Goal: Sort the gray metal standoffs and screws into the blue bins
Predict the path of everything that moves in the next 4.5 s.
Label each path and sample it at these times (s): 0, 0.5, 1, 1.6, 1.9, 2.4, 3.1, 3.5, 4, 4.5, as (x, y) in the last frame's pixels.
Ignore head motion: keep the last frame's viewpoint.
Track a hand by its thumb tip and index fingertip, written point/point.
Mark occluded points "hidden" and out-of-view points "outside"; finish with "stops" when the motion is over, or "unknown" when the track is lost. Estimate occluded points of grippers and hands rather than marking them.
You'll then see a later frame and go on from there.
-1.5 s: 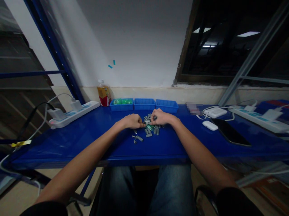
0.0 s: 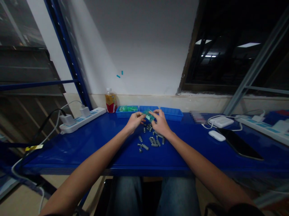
green plastic bag: (149, 116) (149, 117) (150, 119) (149, 119) (150, 119) (152, 114) (156, 115) (154, 116) (125, 105) (127, 106)
left hand: (147, 115)/(145, 117) (149, 117)/(149, 116) (151, 119)/(150, 117) (150, 120)/(149, 115) (149, 121)/(150, 115) (151, 118)/(151, 117) (151, 124)/(157, 123) (150, 116)/(152, 122) (121, 106)/(118, 105) (123, 109)/(122, 105)
right hand: (153, 121)/(148, 112) (151, 117)/(151, 118) (151, 119)/(152, 120) (151, 119)/(152, 121) (152, 119)/(153, 120) (156, 118)/(155, 118) (158, 119)/(155, 120) (159, 124)/(152, 122) (155, 129)/(151, 125) (158, 124)/(154, 124)

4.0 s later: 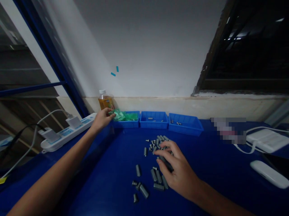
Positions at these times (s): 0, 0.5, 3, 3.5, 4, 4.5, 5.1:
small metal screw: hidden hidden hidden (157, 146) (159, 148) (158, 148) (186, 123)
left hand: (116, 114)/(114, 111) (119, 116)/(119, 111) (147, 140)/(149, 137) (158, 146)/(157, 150) (156, 148)/(159, 145) (155, 148)/(156, 150) (143, 153)/(148, 150)
right hand: (160, 160)/(154, 153) (164, 154)/(159, 152) unknown

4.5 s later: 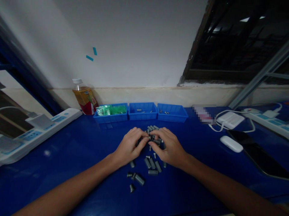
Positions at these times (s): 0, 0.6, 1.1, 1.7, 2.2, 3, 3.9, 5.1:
small metal screw: (150, 139) (174, 112) (173, 113) hidden hidden hidden hidden hidden
gray metal standoff: hidden hidden hidden (144, 140) (146, 145) (145, 144) (149, 140) (148, 145)
left hand: (148, 140)/(149, 140) (135, 146)/(140, 142) (140, 143)/(139, 143) (142, 136)/(140, 142) (146, 140)/(144, 148) (145, 137)/(141, 149) (148, 144)/(150, 140) (144, 140)/(142, 149)
right hand: (151, 142)/(150, 137) (174, 112)/(175, 113) (173, 114)/(173, 117) (155, 138)/(155, 130) (150, 149)/(146, 150) (150, 148)/(145, 148) (153, 141)/(151, 142) (151, 147)/(150, 148)

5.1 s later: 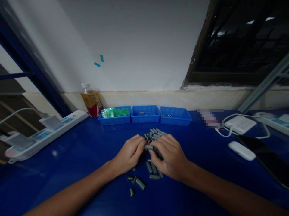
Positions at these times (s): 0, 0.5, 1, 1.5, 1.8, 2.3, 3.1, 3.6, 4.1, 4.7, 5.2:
gray metal standoff: (149, 147) (151, 146) (148, 141) (152, 121) (149, 111) (147, 113) stops
small metal screw: hidden hidden hidden hidden hidden (145, 145) (146, 142) (145, 146) (146, 138) (157, 124) (170, 116)
left hand: (146, 142)/(143, 151) (147, 145)/(147, 150) (145, 144)/(147, 143) (143, 141)/(147, 137) (143, 147)/(145, 141) (143, 147)/(146, 144) (144, 142)/(144, 146) (144, 146)/(143, 149) (143, 143)/(144, 142) (143, 141)/(147, 138) (143, 144)/(145, 142)
right hand: (152, 150)/(151, 150) (153, 146)/(154, 149) (151, 146)/(153, 148) (153, 121)/(155, 122) (149, 112)/(150, 110) (147, 113)/(147, 110) (146, 145)/(145, 144) (147, 147)/(145, 147) (146, 140)/(146, 148) (159, 128)/(159, 127) (172, 116)/(174, 118)

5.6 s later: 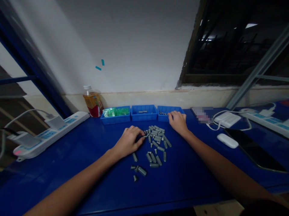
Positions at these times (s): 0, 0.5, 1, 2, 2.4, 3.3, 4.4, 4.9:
small metal screw: (145, 137) (146, 133) (146, 135) (156, 120) (171, 114) hidden hidden hidden
small metal screw: hidden hidden hidden hidden (146, 125) (143, 127) (169, 114) hidden
left hand: (144, 138)/(144, 137) (146, 133)/(146, 136) (145, 133)/(146, 139) (145, 137)/(149, 131) (141, 129)/(146, 122) (143, 128)/(143, 128) (144, 129)/(146, 130) (145, 132)/(147, 132)
right hand: (169, 114)/(169, 119) (155, 128)/(153, 125) (149, 136)/(149, 137) (158, 122)/(159, 123) (172, 113)/(172, 116) (153, 127)/(153, 128) (170, 113)/(171, 115) (155, 126)/(156, 125)

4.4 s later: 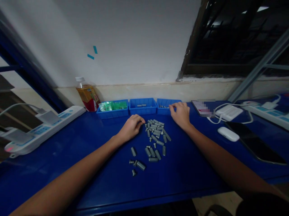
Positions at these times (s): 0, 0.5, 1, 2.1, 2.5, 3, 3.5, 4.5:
small metal screw: hidden (146, 125) (147, 123) (149, 124) (169, 107) hidden hidden hidden
small metal screw: hidden hidden hidden hidden hidden (144, 123) (148, 121) (169, 107)
left hand: (142, 123)/(145, 124) (144, 126)/(146, 126) (144, 123)/(145, 125) (147, 125)/(148, 124) (148, 128)/(148, 127) (145, 121)/(143, 124) (147, 121)/(147, 121) (150, 135)/(154, 133)
right hand: (170, 106)/(172, 108) (154, 120)/(155, 119) (149, 126)/(150, 124) (152, 123)/(151, 123) (170, 106)/(171, 108) (149, 126)/(151, 121) (151, 123)/(151, 124) (168, 106)/(169, 108)

